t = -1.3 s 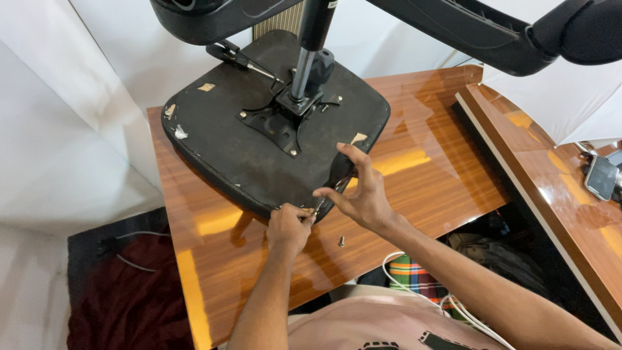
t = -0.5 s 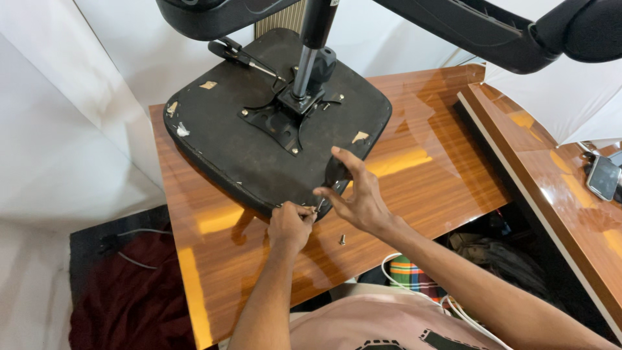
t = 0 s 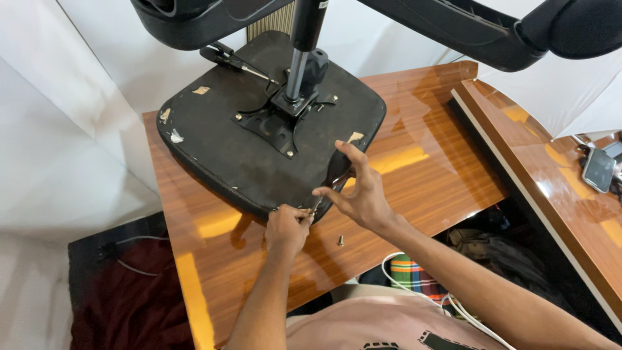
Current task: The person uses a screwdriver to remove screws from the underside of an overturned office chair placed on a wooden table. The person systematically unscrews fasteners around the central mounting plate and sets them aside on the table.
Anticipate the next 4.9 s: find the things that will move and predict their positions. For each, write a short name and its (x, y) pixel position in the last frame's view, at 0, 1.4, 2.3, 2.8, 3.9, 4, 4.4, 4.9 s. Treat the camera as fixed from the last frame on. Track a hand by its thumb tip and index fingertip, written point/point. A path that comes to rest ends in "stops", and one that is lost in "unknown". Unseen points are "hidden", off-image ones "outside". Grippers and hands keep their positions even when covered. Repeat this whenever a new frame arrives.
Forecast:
right hand: (317, 191)/(339, 144) (323, 194)/(342, 152) (322, 192)/(336, 148) (325, 196)/(337, 154) (313, 194)/(331, 150) (315, 193)/(333, 150) (316, 196)/(334, 155) (313, 193)/(328, 146)

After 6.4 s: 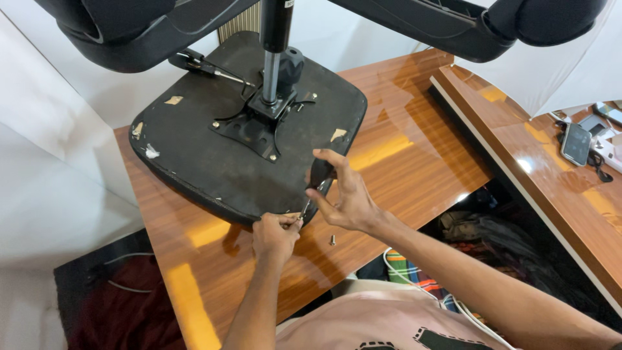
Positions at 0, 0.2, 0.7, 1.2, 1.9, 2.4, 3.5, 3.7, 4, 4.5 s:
right hand: (306, 193)/(317, 150) (307, 195)/(316, 152) (308, 201)/(319, 157) (300, 208)/(309, 164) (308, 200)/(316, 155) (307, 198)/(319, 154) (299, 200)/(319, 154) (302, 203)/(318, 159) (297, 200)/(317, 154) (296, 200)/(314, 150)

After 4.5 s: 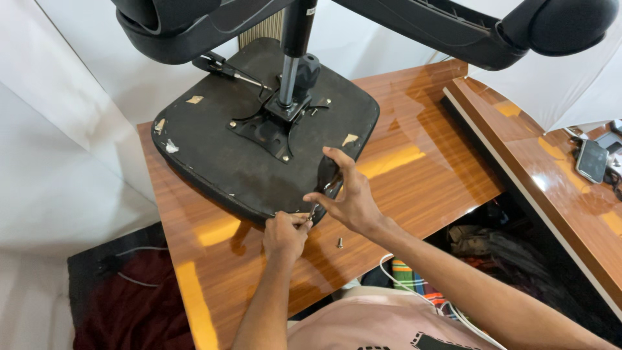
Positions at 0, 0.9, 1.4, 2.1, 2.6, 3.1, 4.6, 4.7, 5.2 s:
right hand: (308, 198)/(329, 149) (308, 205)/(327, 162) (310, 204)/(327, 160) (320, 197)/(333, 151) (309, 204)/(321, 160) (310, 200)/(325, 155) (308, 201)/(334, 159) (310, 201)/(331, 159) (316, 204)/(330, 163)

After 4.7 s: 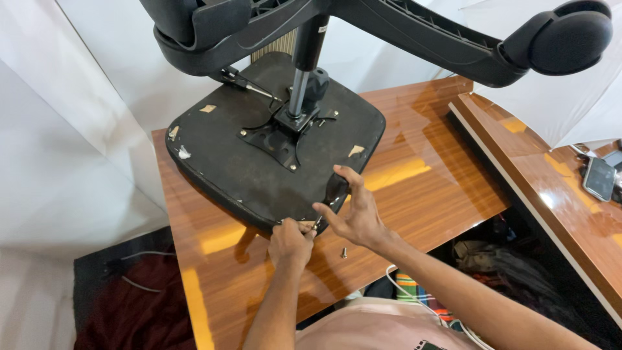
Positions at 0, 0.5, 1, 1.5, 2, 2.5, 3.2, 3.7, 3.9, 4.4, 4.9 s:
black-handled screwdriver: (333, 192) (333, 196) (332, 191) (335, 190) (335, 193) (330, 194) (325, 197) (326, 196) (322, 193) (324, 201) (321, 208)
right hand: (318, 208)/(340, 168) (324, 211)/(340, 172) (321, 210)/(337, 167) (326, 207)/(340, 165) (327, 209)/(338, 166) (322, 212)/(335, 168) (317, 213)/(322, 172) (318, 213)/(321, 171) (311, 214)/(319, 168) (313, 220)/(323, 177) (315, 223)/(320, 187)

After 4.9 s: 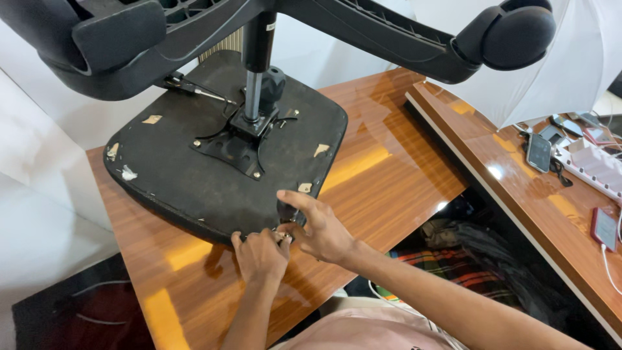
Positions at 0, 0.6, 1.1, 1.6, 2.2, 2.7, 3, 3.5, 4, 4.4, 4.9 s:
right hand: (282, 228)/(282, 192) (285, 221)/(289, 180) (293, 226)/(286, 196) (281, 218)/(292, 176) (277, 217)/(285, 176) (291, 218)/(288, 185) (283, 216)/(288, 177) (294, 219)/(291, 189) (293, 220)/(286, 187) (294, 229)/(275, 200) (281, 221)/(278, 184)

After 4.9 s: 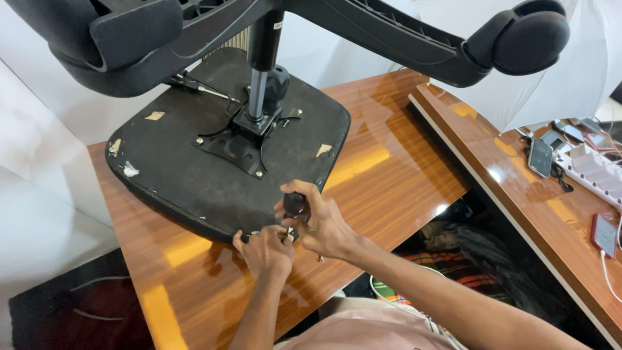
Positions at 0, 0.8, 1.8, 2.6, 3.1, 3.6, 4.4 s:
right hand: (287, 221)/(285, 184) (297, 214)/(293, 194) (300, 210)/(303, 208) (299, 221)/(286, 208) (284, 225)/(278, 198) (306, 225)/(285, 217) (301, 214)/(301, 180)

